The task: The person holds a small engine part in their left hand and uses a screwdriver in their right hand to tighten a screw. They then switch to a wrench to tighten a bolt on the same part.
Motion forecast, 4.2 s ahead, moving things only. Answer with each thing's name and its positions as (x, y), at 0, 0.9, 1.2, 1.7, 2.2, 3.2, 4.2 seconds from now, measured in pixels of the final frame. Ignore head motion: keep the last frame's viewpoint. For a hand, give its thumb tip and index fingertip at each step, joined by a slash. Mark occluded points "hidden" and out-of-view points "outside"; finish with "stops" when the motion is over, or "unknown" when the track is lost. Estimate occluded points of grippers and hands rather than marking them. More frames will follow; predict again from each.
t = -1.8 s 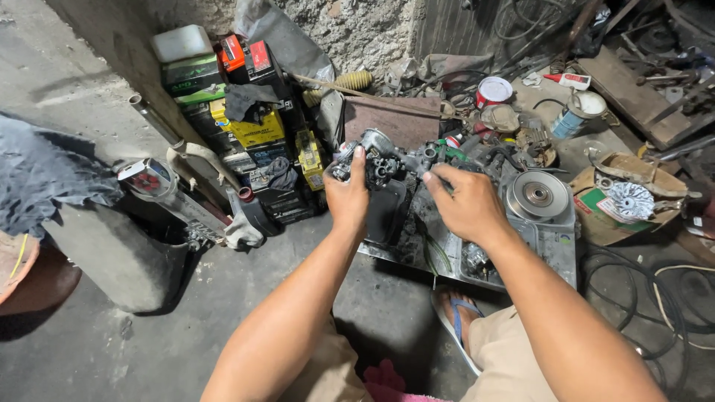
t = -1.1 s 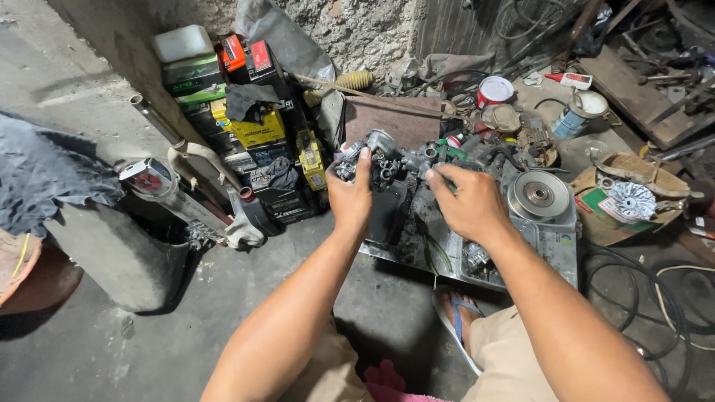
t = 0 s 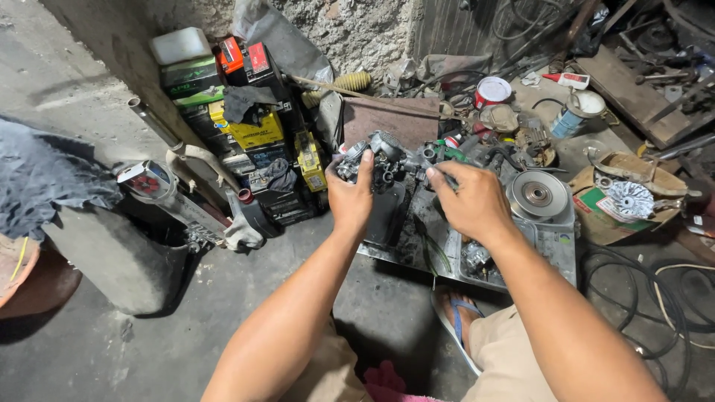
left hand: (372, 150)/(344, 157) (365, 148)/(341, 159) (361, 148)/(340, 161) (357, 137)/(348, 159) (350, 135)/(349, 162) (342, 137)/(343, 165) (350, 144)/(347, 167)

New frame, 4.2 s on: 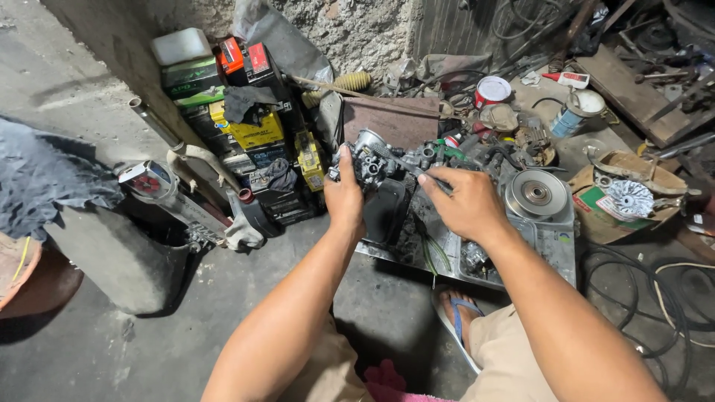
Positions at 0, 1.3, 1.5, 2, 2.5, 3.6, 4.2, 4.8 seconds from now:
left hand: (349, 144)/(346, 167) (353, 138)/(345, 162) (354, 136)/(351, 161) (363, 137)/(350, 165) (355, 134)/(351, 161) (351, 133)/(348, 159) stops

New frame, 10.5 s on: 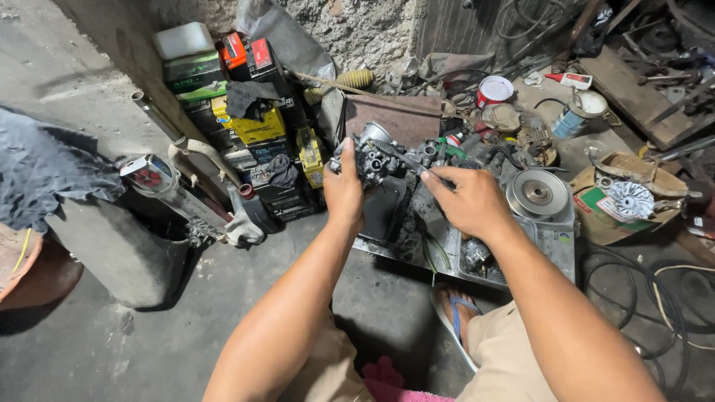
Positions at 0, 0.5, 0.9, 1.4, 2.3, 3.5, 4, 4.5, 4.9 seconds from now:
left hand: (358, 129)/(344, 153) (346, 132)/(343, 156) (350, 133)/(350, 157) (350, 136)/(347, 156) (365, 133)/(348, 158) (337, 137)/(346, 160) (336, 136)/(344, 159) (334, 133)/(344, 158) (344, 136)/(344, 158)

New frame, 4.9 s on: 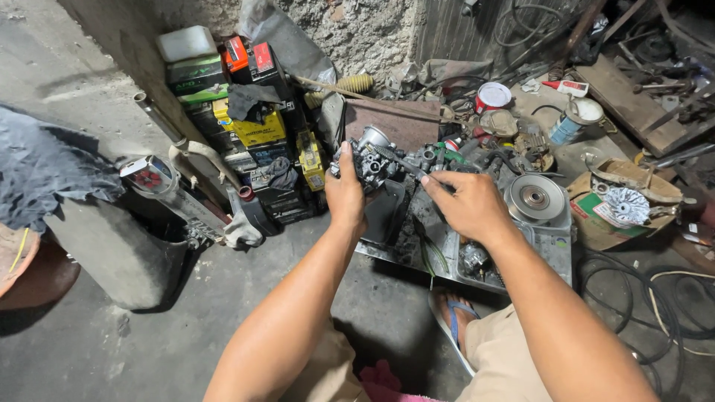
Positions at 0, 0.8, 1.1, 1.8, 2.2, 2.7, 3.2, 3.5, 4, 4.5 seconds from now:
left hand: (345, 141)/(345, 162) (349, 141)/(348, 162) (359, 135)/(344, 159) (353, 135)/(346, 158) (357, 134)/(345, 156) (354, 133)/(347, 158) (345, 134)/(342, 158) (348, 140)/(344, 162) (353, 139)/(350, 160) (361, 135)/(352, 161)

